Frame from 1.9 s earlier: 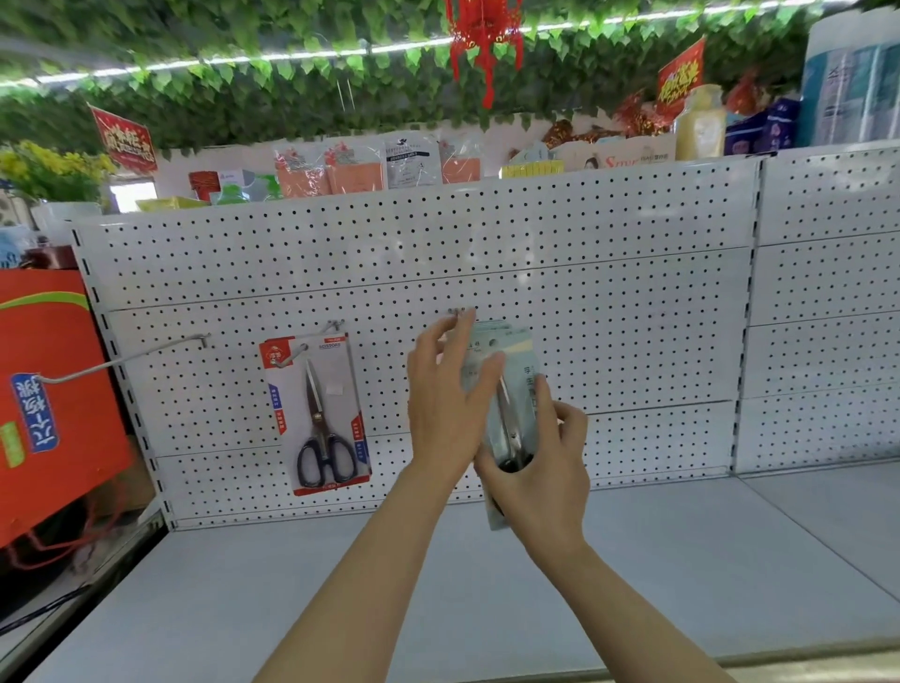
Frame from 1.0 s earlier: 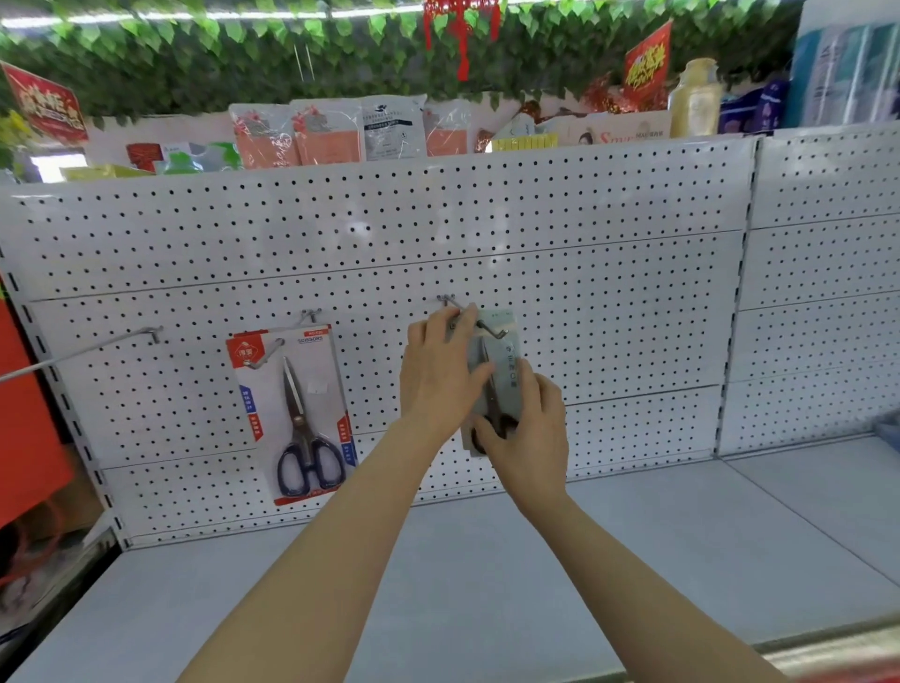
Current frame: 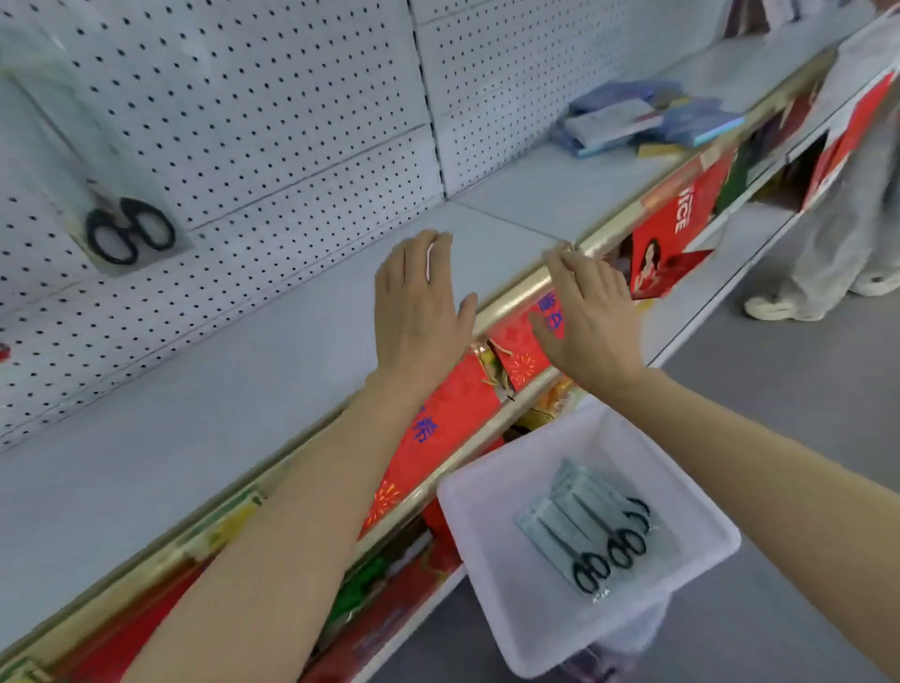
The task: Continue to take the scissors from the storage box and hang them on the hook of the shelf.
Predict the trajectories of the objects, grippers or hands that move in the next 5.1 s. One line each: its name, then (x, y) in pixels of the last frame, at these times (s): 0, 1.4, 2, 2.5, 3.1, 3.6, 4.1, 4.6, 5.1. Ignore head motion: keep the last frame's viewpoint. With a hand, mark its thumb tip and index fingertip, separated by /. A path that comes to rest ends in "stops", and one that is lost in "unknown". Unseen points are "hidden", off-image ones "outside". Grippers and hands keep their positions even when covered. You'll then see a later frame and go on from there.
scissors in pale green pack: (565, 546) (530, 541) (516, 463) (385, 347) (63, 165) (60, 150) outside hidden hidden
scissors in pale green pack: (602, 515) (596, 518) (566, 467) (468, 321) (261, 164) (210, 142) (85, 140) (81, 161) (78, 152)
left hand: (468, 294)/(442, 240) (546, 555)/(509, 527) (521, 473)/(479, 438) (398, 354)/(312, 312) (152, 198)/outside (132, 168)/outside outside (51, 106)/outside (65, 124)/outside
right hand: (540, 309)/(554, 258) (587, 560)/(605, 513) (546, 489)/(578, 436) (437, 353)/(489, 270) (243, 223)/(315, 89) (196, 200)/(267, 71) (53, 194)/(130, 48) (36, 215)/(126, 88) (62, 209)/(114, 95)

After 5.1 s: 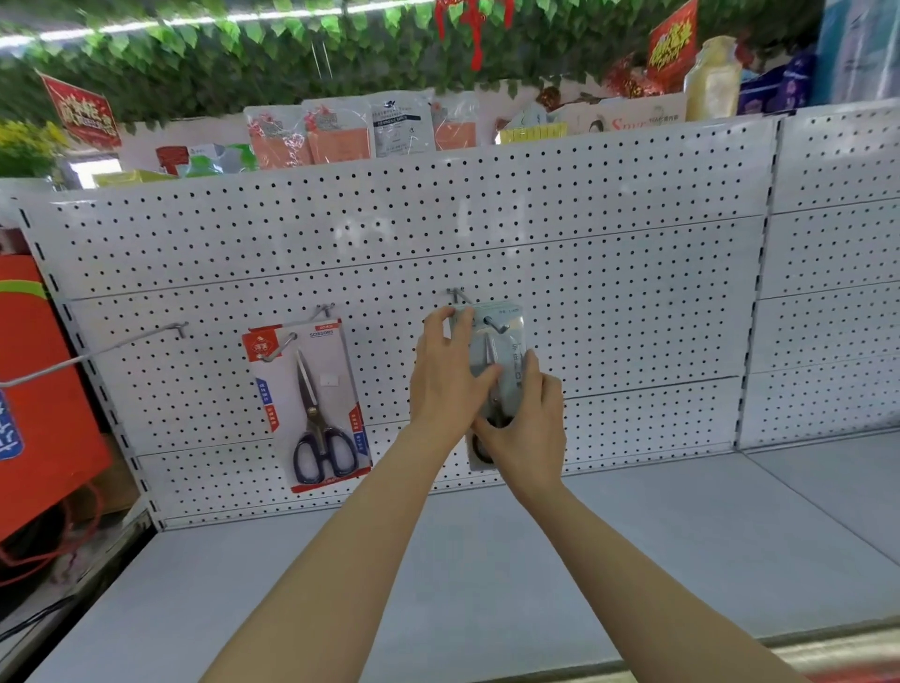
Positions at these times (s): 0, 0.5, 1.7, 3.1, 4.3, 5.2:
scissors in pale green pack: hidden hidden outside outside (659, 678) (538, 430)
scissors in pale green pack: hidden hidden hidden outside (744, 665) (644, 463)
left hand: (496, 362)/(468, 305) (509, 374)/(479, 313) outside outside (629, 630)/(553, 553) (538, 416)/(467, 365)
right hand: (466, 411)/(530, 350) (539, 409)/(583, 351) outside outside outside/(788, 618) (602, 505)/(696, 413)

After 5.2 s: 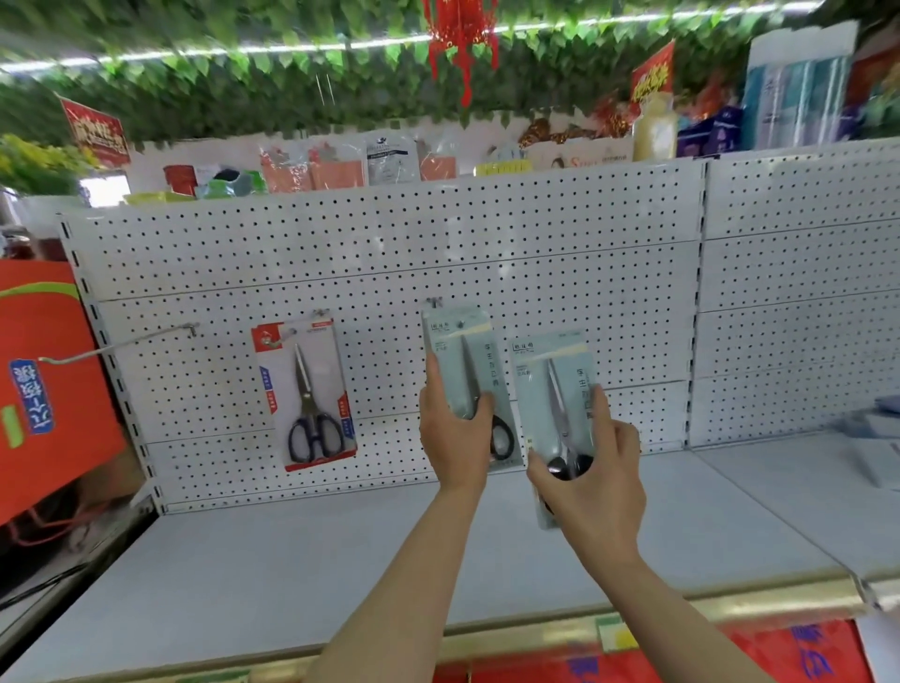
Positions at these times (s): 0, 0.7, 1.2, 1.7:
scissors in pale green pack: (560, 423) (480, 389) (472, 382) (469, 387)
left hand: (488, 393)/(432, 352) (484, 348)/(439, 303) (477, 350)/(428, 296) (472, 359)/(426, 307)
right hand: (528, 455)/(597, 384) (448, 413)/(511, 351) (441, 409)/(503, 351) (437, 412)/(497, 356)

